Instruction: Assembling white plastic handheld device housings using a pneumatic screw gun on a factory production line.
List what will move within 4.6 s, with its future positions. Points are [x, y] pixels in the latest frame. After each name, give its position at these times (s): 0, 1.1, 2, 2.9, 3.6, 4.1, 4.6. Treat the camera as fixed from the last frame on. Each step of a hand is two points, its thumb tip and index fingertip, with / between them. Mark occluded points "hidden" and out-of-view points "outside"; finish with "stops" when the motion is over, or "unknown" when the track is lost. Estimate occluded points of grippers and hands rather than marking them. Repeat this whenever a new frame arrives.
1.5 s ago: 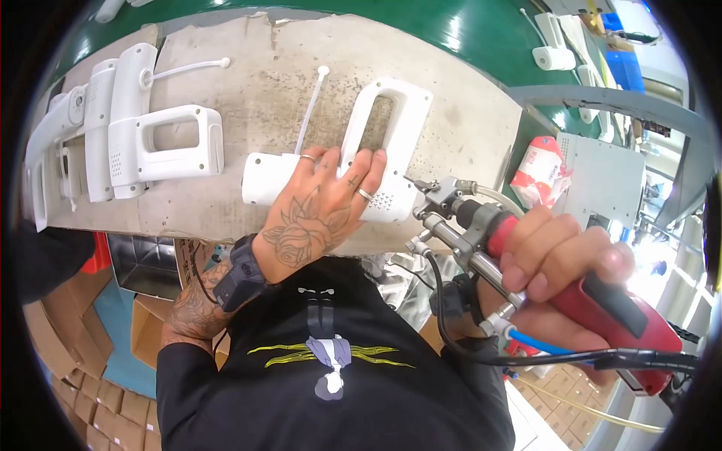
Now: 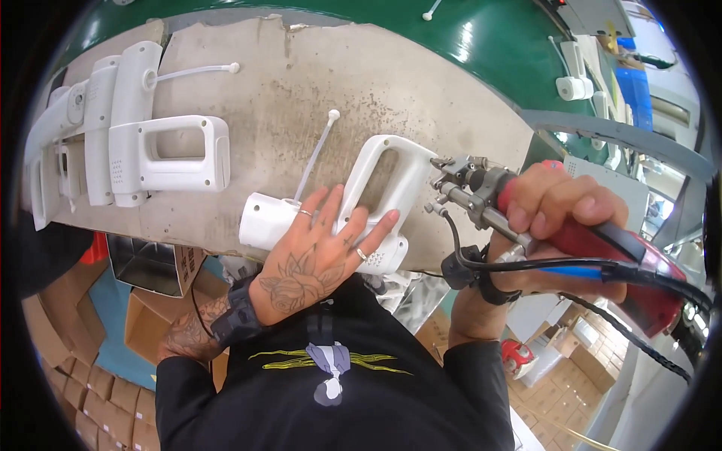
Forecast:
red pneumatic screw gun: [570, 235] [461, 202] [471, 393] [478, 448] [516, 427] outside [383, 379]
white plastic housing: [355, 214] [335, 214] [369, 190] [391, 183] [419, 195] [408, 192] [408, 175]
left hand: [349, 245]/[396, 213] [358, 248]/[393, 210] [337, 231]/[351, 173] [351, 213]/[367, 159] [373, 231]/[397, 172] [342, 224]/[348, 179] [343, 222]/[349, 176]
right hand: [597, 314]/[593, 206] [556, 325]/[534, 161] [526, 449]/[567, 326] outside/[564, 395] outside/[575, 408] outside/[514, 412] outside/[518, 325]

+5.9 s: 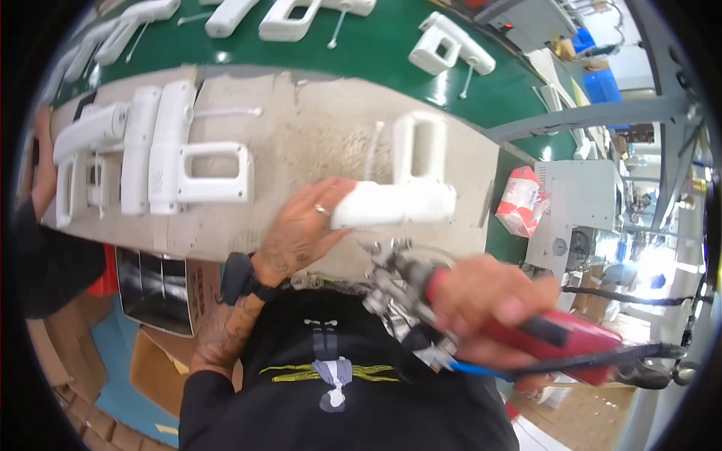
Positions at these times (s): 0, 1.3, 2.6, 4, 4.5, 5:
red pneumatic screw gun: [508, 316] [577, 281] [493, 139] stops
white plastic housing: [406, 186] [555, 96] hidden hidden hidden hidden
white plastic housing: [451, 45] [455, 49] [389, 344] [356, 336] hidden hidden
white plastic housing: [307, 11] [307, 11] [307, 11] [307, 11] [307, 11] [368, 18]
left hand: [345, 229]/[351, 183] [442, 35]/[431, 46] [356, 339]/[360, 307] [368, 312]/[376, 300] [309, 96]/[288, 106] [360, 18]/[336, 17]
right hand: [521, 397]/[512, 310] [546, 277]/[549, 226] [383, 383]/[388, 361] [361, 352]/[361, 349] [368, 354]/[378, 345] [377, 337]/[384, 319]

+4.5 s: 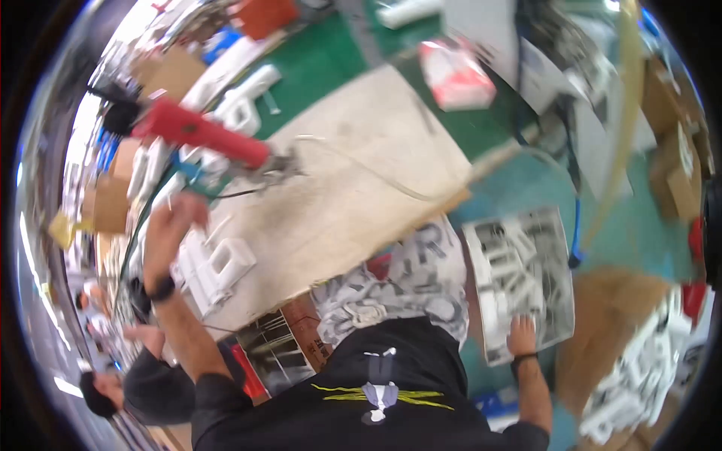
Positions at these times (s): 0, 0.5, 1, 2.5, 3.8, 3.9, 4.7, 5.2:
white plastic housing: [243, 101] [263, 101] [181, 178] [365, 279] [490, 291] [492, 291] [538, 284] [540, 280]
left hand: [192, 205]/[201, 214] [250, 111]/[246, 123] [174, 216]/[186, 211] [377, 303]/[378, 285] [488, 316]/[475, 299] [484, 321]/[470, 303] [474, 319]/[474, 317] unknown
right hand: [511, 333]/[515, 319] [464, 315]/[458, 293] [339, 334]/[329, 304] [305, 277]/[280, 236] [468, 322]/[506, 299] [476, 324]/[509, 301] [530, 302]/[546, 287] [528, 288]/[544, 282]

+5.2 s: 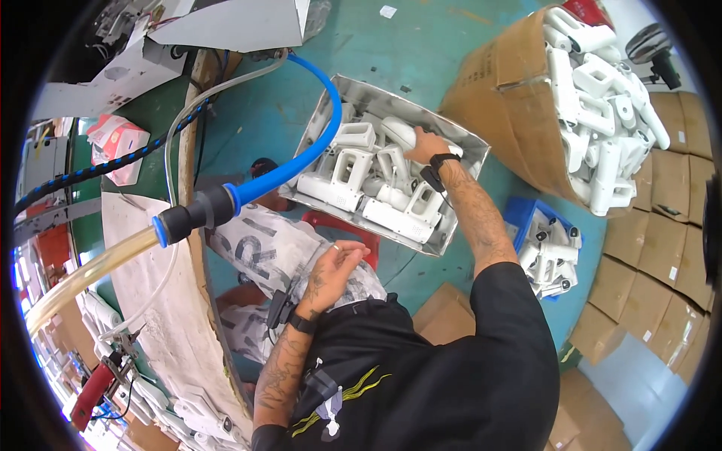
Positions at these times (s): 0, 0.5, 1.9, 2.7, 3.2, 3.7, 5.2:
white plastic housing: hidden hidden [94, 286] [184, 412] [243, 366] [262, 339] [230, 344]
right hand: [408, 155]/[419, 133] [378, 138]/[388, 122] [336, 250]/[325, 224] [216, 431]/[179, 399] [260, 360]/[227, 324] [304, 347]/[260, 302] [204, 335]/[201, 280]

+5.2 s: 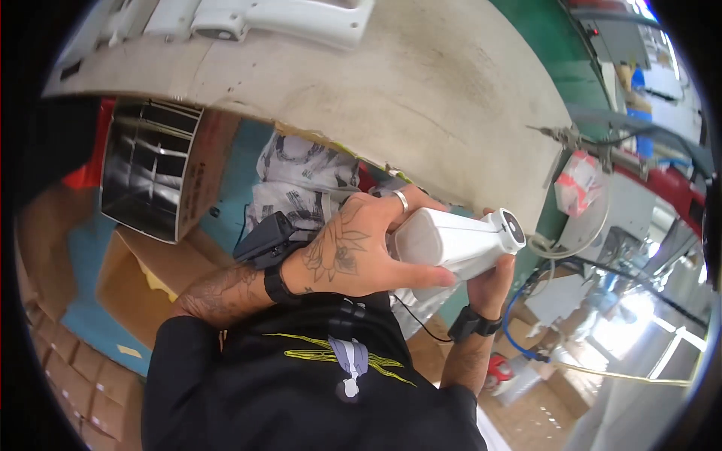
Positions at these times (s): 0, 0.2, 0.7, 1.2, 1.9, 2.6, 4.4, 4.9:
white plastic housing: [457, 242] [462, 209] [456, 176] [454, 180] [429, 265] [431, 285] [411, 207] hidden
left hand: [432, 280]/[434, 215] [423, 237]/[411, 192] [430, 211]/[412, 191] [418, 208]/[406, 185] [394, 241]/[393, 228] [427, 220]/[417, 218] [382, 210]/[375, 201] outside
right hand: [504, 259]/[494, 212] [512, 204]/[523, 177] [484, 165]/[511, 126] [488, 161]/[522, 122] [438, 293]/[426, 273] [426, 302]/[410, 293] [422, 211]/[406, 212] [460, 271]/[459, 265]

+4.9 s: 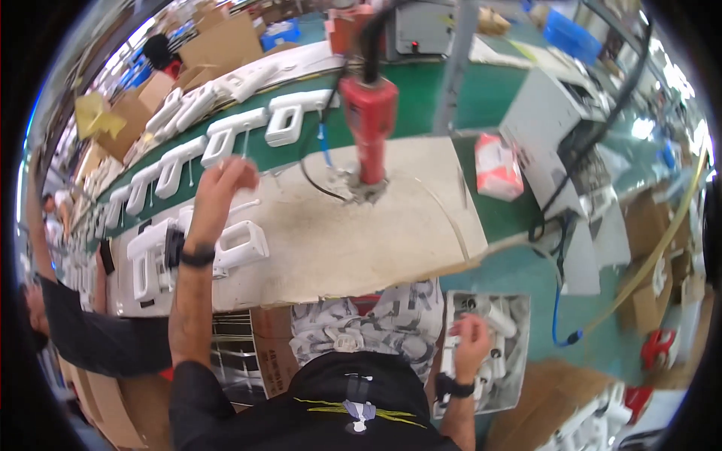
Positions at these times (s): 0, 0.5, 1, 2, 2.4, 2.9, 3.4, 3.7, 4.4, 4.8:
red pneumatic screw gun: [369, 126] [431, 159] [456, 158] [419, 157] [429, 152] [435, 156] [440, 159] [441, 161] [448, 166] [449, 167]
white plastic housing: [296, 113] [352, 114] [288, 124] [142, 256] [195, 246] [202, 246] [197, 241] [192, 238] [187, 240] [178, 241]
left hand: [239, 159]/[253, 173] [354, 125]/[352, 128] [280, 156]/[279, 150] [162, 288]/[152, 282] [209, 281]/[202, 270] [213, 279]/[204, 263] [223, 267]/[208, 260] [203, 245]/[186, 232] [189, 243]/[175, 237] [179, 247]/[166, 246]
right hand: [466, 321]/[464, 317] [396, 194]/[449, 152] [431, 179]/[460, 133] [399, 178]/[419, 136] [411, 182]/[426, 136] [421, 184]/[433, 141] [418, 191]/[430, 146] [417, 193]/[430, 145] [425, 193]/[426, 175] [415, 188]/[432, 151]

